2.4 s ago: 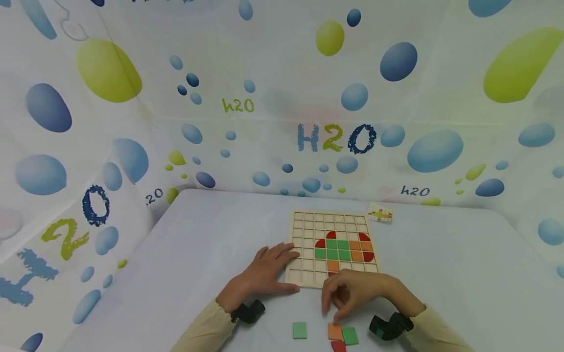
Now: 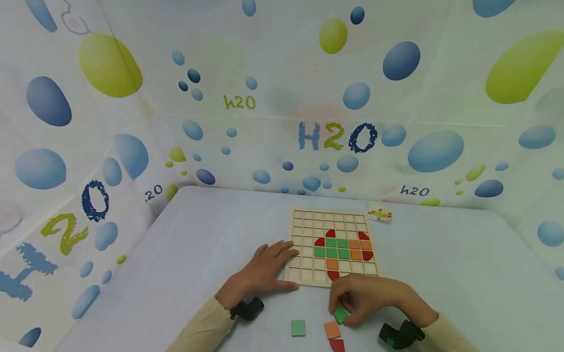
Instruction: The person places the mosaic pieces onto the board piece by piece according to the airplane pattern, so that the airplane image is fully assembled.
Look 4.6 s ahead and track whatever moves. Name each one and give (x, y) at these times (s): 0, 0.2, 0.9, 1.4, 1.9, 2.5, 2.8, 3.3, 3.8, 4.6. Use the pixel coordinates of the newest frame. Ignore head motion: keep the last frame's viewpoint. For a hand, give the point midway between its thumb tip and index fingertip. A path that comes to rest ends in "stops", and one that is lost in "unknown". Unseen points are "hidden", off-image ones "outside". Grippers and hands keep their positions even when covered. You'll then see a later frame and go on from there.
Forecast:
green square tile: (341, 315) (338, 311) (331, 298) (327, 284) (321, 270) (317, 259) (315, 255) (311, 253) (308, 250) (308, 250)
right hand: (331, 318) (327, 314) (320, 301) (316, 287) (311, 272) (307, 260) (305, 255) (301, 255) (301, 254) (307, 267)

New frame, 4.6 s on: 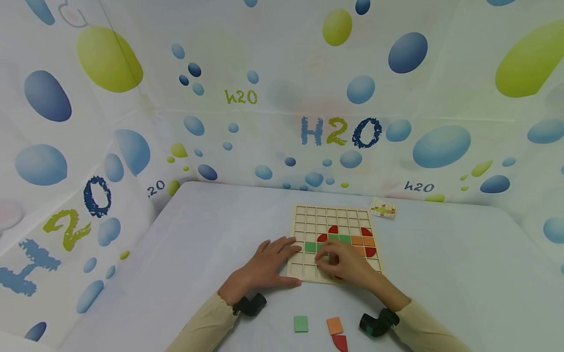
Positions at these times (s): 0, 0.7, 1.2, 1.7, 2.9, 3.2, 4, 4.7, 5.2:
orange square tile: (335, 326) (335, 326) (335, 326) (334, 326) (333, 320) (333, 315) (332, 293) (331, 262) (335, 248)
right hand: (309, 263) (315, 280) (323, 316) (325, 323) (327, 323) (325, 318) (324, 295) (322, 265) (327, 250)

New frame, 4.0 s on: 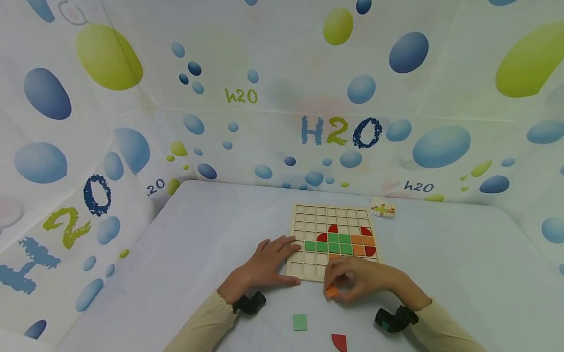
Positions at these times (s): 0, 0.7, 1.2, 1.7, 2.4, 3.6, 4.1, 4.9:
orange square tile: (331, 292) (331, 262) (334, 247) (335, 244) stops
right hand: (324, 295) (322, 265) (326, 250) (326, 246) (326, 238) (326, 229) (326, 228) (328, 224)

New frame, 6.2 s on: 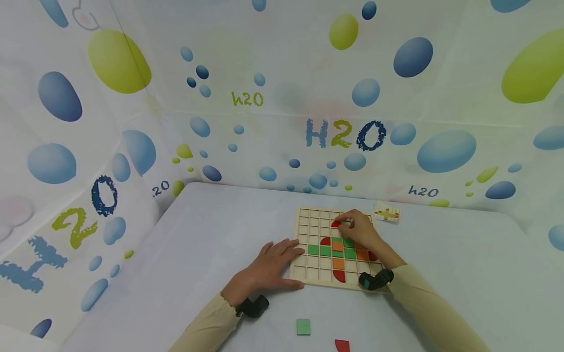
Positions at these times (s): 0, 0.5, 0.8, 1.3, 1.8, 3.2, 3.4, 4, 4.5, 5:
orange square tile: (337, 246) (337, 246) (337, 246) (338, 245) (339, 243) (336, 233) (335, 233) (333, 235) (333, 235) hidden
right hand: (330, 223) (332, 229) (330, 237) (330, 246) (331, 244) (328, 236) (328, 236) (327, 240) (323, 244) (317, 251)

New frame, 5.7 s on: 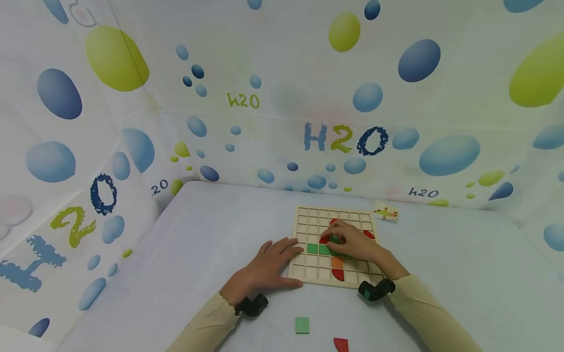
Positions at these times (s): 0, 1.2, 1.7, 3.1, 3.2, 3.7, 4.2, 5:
red quarter-circle tile: (324, 240) (322, 246) (321, 248) (311, 248) stops
right hand: (316, 243) (314, 246) (315, 247) (305, 245) (305, 247) (308, 249) (311, 255) (296, 292)

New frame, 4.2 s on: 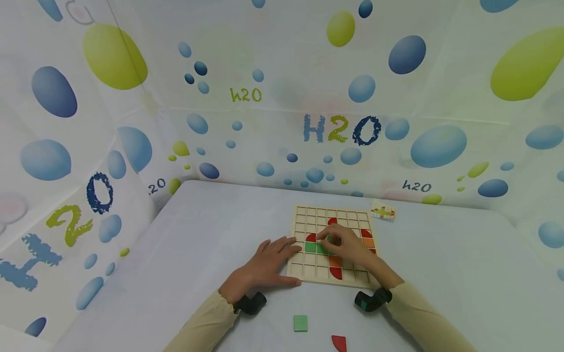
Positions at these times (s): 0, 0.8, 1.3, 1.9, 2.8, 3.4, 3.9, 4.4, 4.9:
green square tile: (300, 323) (300, 323) (300, 323) (299, 320) (300, 318) (303, 310) (307, 293) (312, 279) (315, 266)
right hand: (312, 241) (300, 274) (293, 304) (290, 323) (291, 319) (294, 312) (299, 294) (304, 281) (307, 267)

